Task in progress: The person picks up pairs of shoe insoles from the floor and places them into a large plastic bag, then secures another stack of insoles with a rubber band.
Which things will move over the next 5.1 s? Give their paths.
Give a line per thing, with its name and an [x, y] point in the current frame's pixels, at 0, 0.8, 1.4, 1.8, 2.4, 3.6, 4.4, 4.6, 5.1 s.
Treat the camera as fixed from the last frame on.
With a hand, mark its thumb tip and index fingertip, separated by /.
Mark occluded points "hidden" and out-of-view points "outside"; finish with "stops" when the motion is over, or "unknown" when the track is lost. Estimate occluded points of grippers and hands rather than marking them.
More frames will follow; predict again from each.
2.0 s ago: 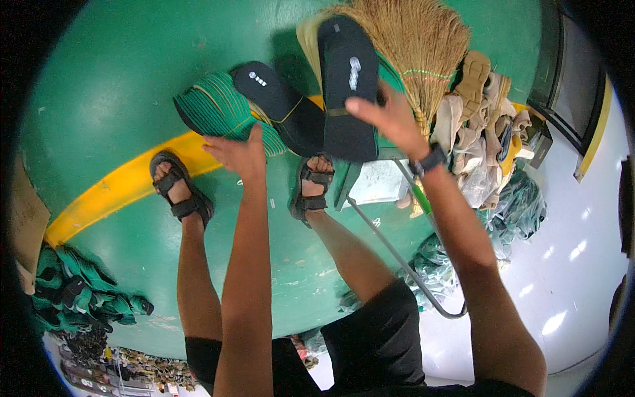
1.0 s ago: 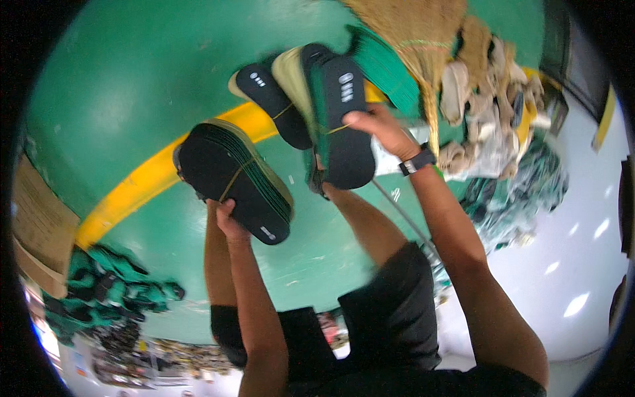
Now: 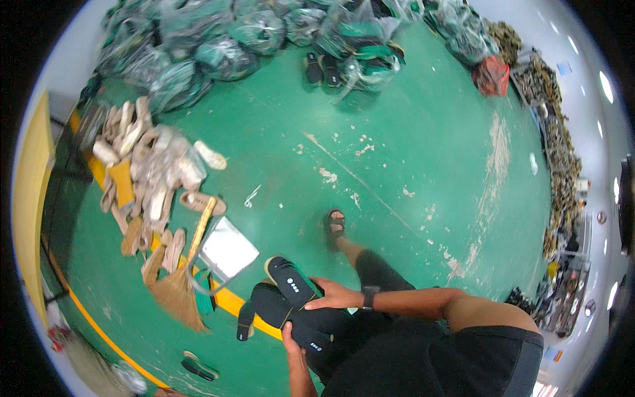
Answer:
banded stack of black and green insoles: [283, 316] [268, 61] [314, 57] stops
banded stack of black and green insoles: [300, 290] [336, 59] [323, 70] [316, 67] stops
banded stack of black and green insoles: [245, 321] [245, 321] [245, 321] [245, 321] [245, 321] [246, 320] [272, 345] [282, 338] [294, 191]
banded stack of black and green insoles: [203, 293] [203, 293] [203, 293] [203, 293] [203, 293] [202, 295] [253, 333] [271, 322] [331, 178]
left hand: [287, 323]/[291, 316] [277, 53]/[271, 55] [318, 48]/[315, 50] [302, 49]/[304, 48] [320, 278]/[323, 274] [243, 318]/[254, 318] [279, 351]/[279, 342] [283, 351]/[283, 340] [304, 198]/[308, 200]
right hand: [308, 308]/[305, 279] [339, 59]/[336, 62] [322, 69]/[320, 74] [332, 84]/[336, 96] [307, 107]/[304, 110] [212, 294]/[193, 297] [257, 338]/[240, 324] [274, 333]/[262, 309] [339, 167]/[335, 164]

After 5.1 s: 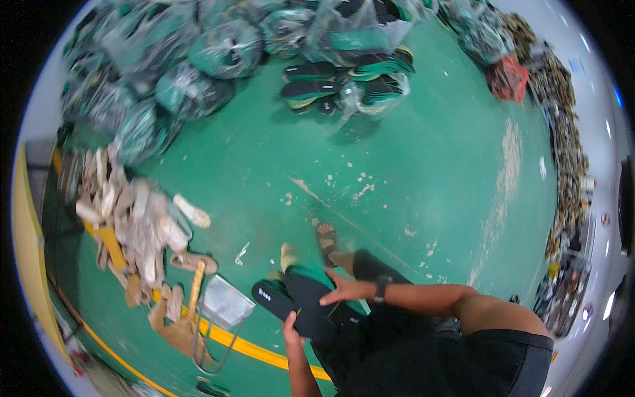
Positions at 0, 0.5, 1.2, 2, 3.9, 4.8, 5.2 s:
banded stack of black and green insoles: [281, 303] [262, 128] [296, 81] hidden hidden hidden hidden
banded stack of black and green insoles: [317, 296] [327, 74] stops
banded stack of black and green insoles: [210, 388] [210, 388] [210, 388] [210, 388] [210, 388] [220, 374] [232, 388]
left hand: [291, 312]/[296, 304] [257, 107]/[264, 110] [312, 73]/[296, 74] [396, 236]/[395, 240] outside outside outside/[282, 396]
right hand: [324, 302]/[324, 271] [332, 63]/[332, 67] [345, 160]/[352, 151] [381, 365]/[378, 366] outside [219, 379]/[217, 379] [233, 394]/[230, 395]

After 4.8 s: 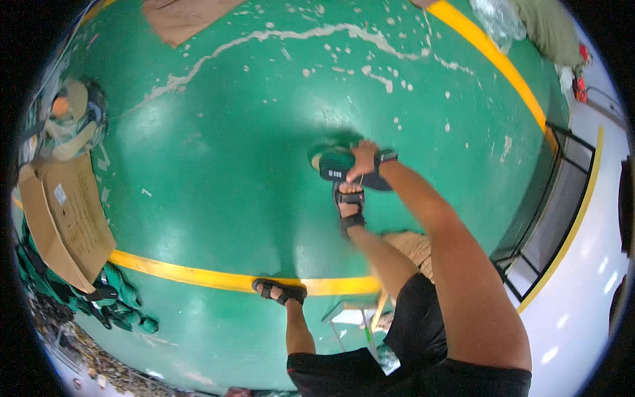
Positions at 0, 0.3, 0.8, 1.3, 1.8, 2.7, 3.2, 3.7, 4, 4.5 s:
banded stack of black and green insoles: [349, 166] [323, 230] outside outside outside [345, 386] [346, 377] [346, 377] hidden hidden
left hand: [287, 372]/[286, 370] [285, 375]/[281, 372] outside outside outside [347, 395]/[346, 391] [323, 390]/[322, 390] outside outside outside
right hand: [358, 177]/[358, 139] [333, 246]/[337, 212] outside outside outside outside outside outside outside outside/[198, 396]

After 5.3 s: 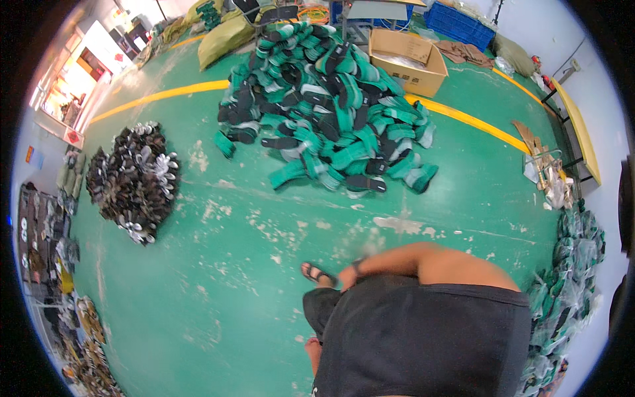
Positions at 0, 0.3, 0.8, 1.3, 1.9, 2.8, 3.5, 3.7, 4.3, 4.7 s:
left hand: [316, 342]/[320, 339] [203, 286]/[205, 282] [171, 216]/[175, 214] [160, 134]/[162, 133] [161, 89]/[163, 88] [167, 49]/[168, 49] [163, 59]/[163, 62] [161, 58]/[161, 59] [179, 26]/[179, 27] [201, 12]/[200, 13]
right hand: [339, 294]/[348, 287] [267, 213]/[274, 221] [86, 170]/[92, 178] [82, 119]/[85, 125] [108, 60]/[109, 65] [139, 32]/[141, 34] [172, 31]/[173, 32] [187, 31]/[187, 31] [191, 29]/[190, 32] [192, 30]/[192, 32]

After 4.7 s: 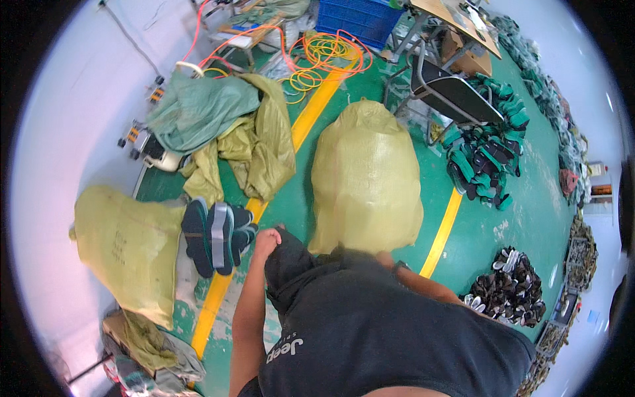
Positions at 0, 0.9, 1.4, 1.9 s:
left hand: [273, 241]/[278, 241] [256, 86]/[258, 87] [294, 23]/[296, 22] [287, 4]/[284, 2]
right hand: [370, 259]/[373, 260] [372, 87]/[374, 93] [391, 51]/[393, 53] [376, 30]/[379, 31]

